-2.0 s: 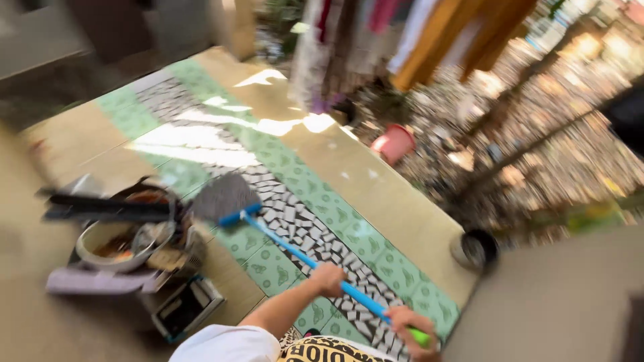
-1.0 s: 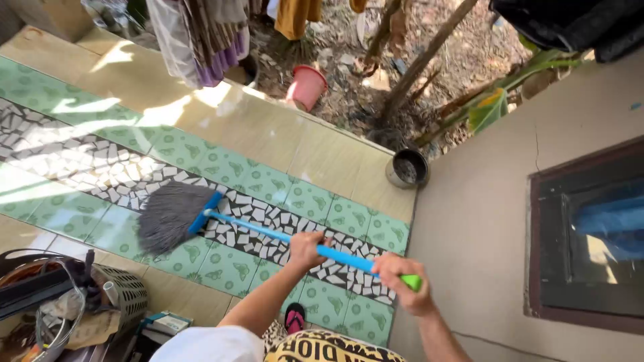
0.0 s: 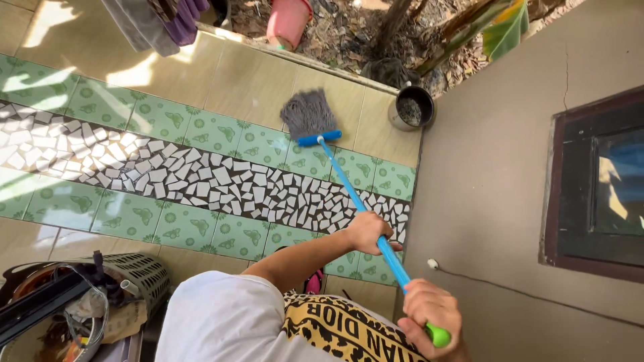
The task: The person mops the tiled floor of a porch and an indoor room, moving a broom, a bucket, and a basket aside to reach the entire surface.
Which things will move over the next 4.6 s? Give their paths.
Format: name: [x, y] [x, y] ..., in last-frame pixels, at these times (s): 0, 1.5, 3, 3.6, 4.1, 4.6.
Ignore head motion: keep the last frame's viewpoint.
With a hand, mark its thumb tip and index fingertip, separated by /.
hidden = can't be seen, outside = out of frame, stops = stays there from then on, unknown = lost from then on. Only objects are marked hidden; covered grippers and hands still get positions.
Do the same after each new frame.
string mop with blue handle: [348, 187] [427, 313] [291, 290] [280, 345] outside outside
left hand: [394, 248]/[376, 241] [456, 317]/[440, 312] [342, 286]/[344, 279] [337, 316]/[334, 304] outside outside
right hand: [396, 314]/[415, 323] outside [454, 334]/[449, 333] outside outside outside

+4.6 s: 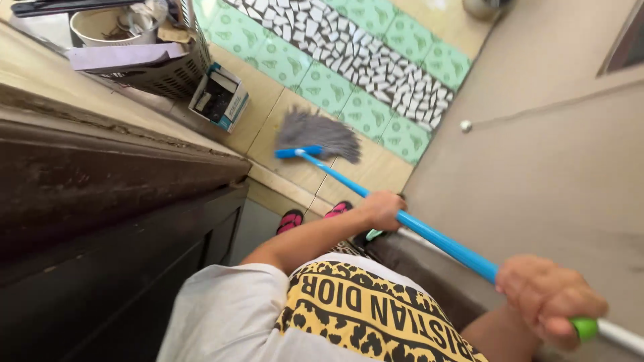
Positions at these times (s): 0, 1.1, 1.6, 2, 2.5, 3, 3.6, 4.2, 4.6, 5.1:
string mop with blue handle: [354, 187] [395, 288] [387, 193] [410, 278] [409, 221] [409, 266] [405, 225] [399, 259] [402, 249] [401, 282]
left hand: [402, 223]/[396, 219] [418, 331]/[414, 323] [390, 229]/[393, 219] [415, 307]/[411, 300] [403, 233]/[403, 228] [414, 284]/[413, 278] [397, 248]/[393, 237] [403, 279]/[399, 271] [400, 277]/[394, 263] [408, 298]/[398, 288]
right hand: [564, 330]/[550, 321] outside [408, 307]/[410, 315] outside [420, 346]/[424, 340] outside [383, 313]/[397, 320] outside [386, 360]/[405, 360] outside

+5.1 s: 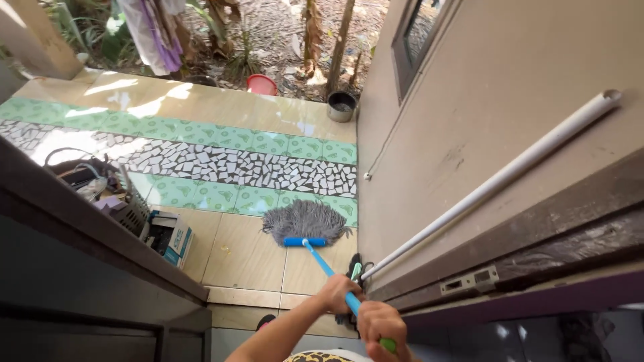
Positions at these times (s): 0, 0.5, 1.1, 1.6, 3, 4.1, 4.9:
string mop with blue handle: [326, 267] [321, 253] [324, 243] [327, 256] [321, 131] [342, 148] [334, 263]
left hand: [362, 302]/[351, 300] [344, 297]/[336, 289] [354, 277]/[344, 275] [363, 298]/[348, 293] [321, 199]/[317, 179] [357, 210]/[364, 186] [371, 315]/[364, 309]
right hand: [367, 343]/[377, 341] [335, 341]/[351, 337] [353, 310]/[365, 315] [360, 335]/[378, 334] [335, 173]/[341, 173] [351, 185]/[358, 186] [393, 333]/[398, 350]

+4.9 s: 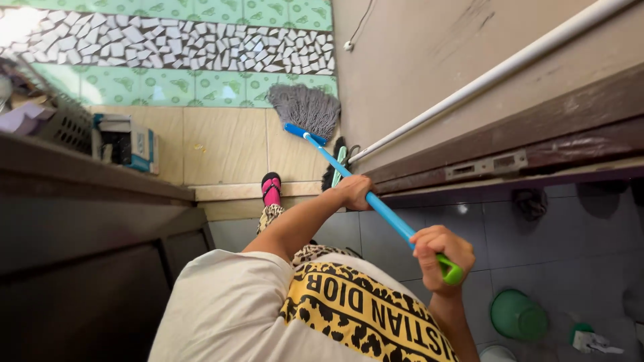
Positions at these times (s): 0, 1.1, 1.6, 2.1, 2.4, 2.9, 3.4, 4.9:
string mop with blue handle: [336, 166] [314, 200] [314, 181] [322, 193] [323, 201] [315, 144] [332, 155] [325, 149]
left hand: [373, 206]/[365, 201] [370, 216]/[366, 215] [359, 208]/[356, 203] [377, 222]/[372, 219] [382, 225]/[369, 224] [343, 178]/[346, 170] [383, 201]/[370, 199] [361, 185]/[358, 178]
right hand: [419, 240]/[422, 253] [467, 271]/[471, 276] [393, 272]/[417, 283] [466, 279]/[481, 291] [473, 290]/[483, 302] [358, 223]/[372, 236] [391, 232]/[403, 244] [401, 221]/[404, 232]

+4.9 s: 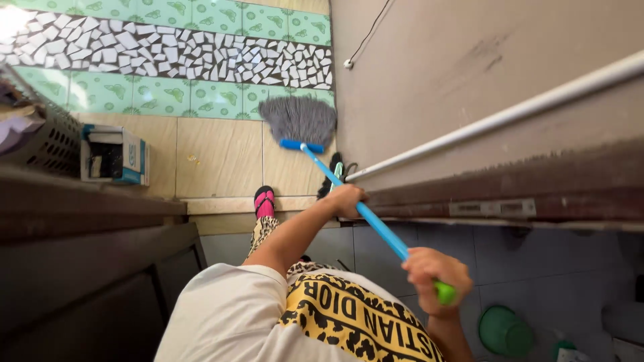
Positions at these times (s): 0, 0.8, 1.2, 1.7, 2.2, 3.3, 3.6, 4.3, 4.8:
string mop with blue handle: [332, 178] [270, 236] [332, 250] [285, 235] [322, 241] [317, 231] [281, 232] [320, 243] [282, 216]
left hand: [363, 210]/[360, 202] [319, 227]/[309, 234] [381, 277]/[374, 273] [337, 247]/[337, 240] [376, 249]/[368, 250] [377, 252]/[370, 245] [335, 243]/[334, 236] [384, 267]/[384, 260] [336, 218]/[333, 213]
right hand: [417, 266]/[419, 275] [415, 304]/[420, 312] outside [463, 316]/[467, 322] [510, 350]/outside [486, 338]/[478, 334] [448, 315]/[441, 310] [489, 328]/[480, 327] [434, 297]/[433, 290]

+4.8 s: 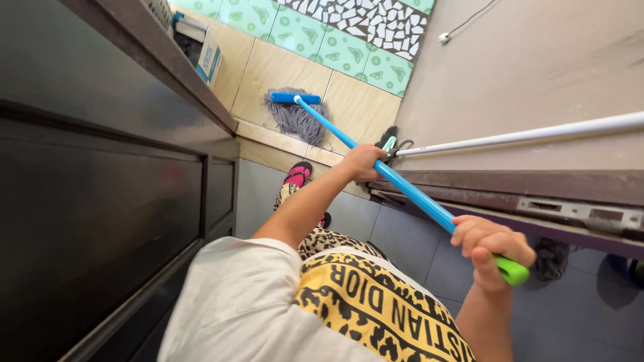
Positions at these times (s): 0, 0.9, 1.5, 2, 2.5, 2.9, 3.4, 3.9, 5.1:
string mop with blue handle: [343, 139] [376, 159] [376, 109] outside outside outside outside outside outside
left hand: [385, 170]/[385, 164] [416, 202]/[412, 200] [399, 155]/[389, 150] [388, 75]/[401, 43] [410, 75]/[408, 75] [424, 2]/[411, 4] outside outside outside
right hand: [490, 249]/[487, 246] [562, 284]/[551, 291] [463, 214]/[463, 216] [419, 57]/[423, 61] [513, 51]/[496, 67] outside outside outside outside

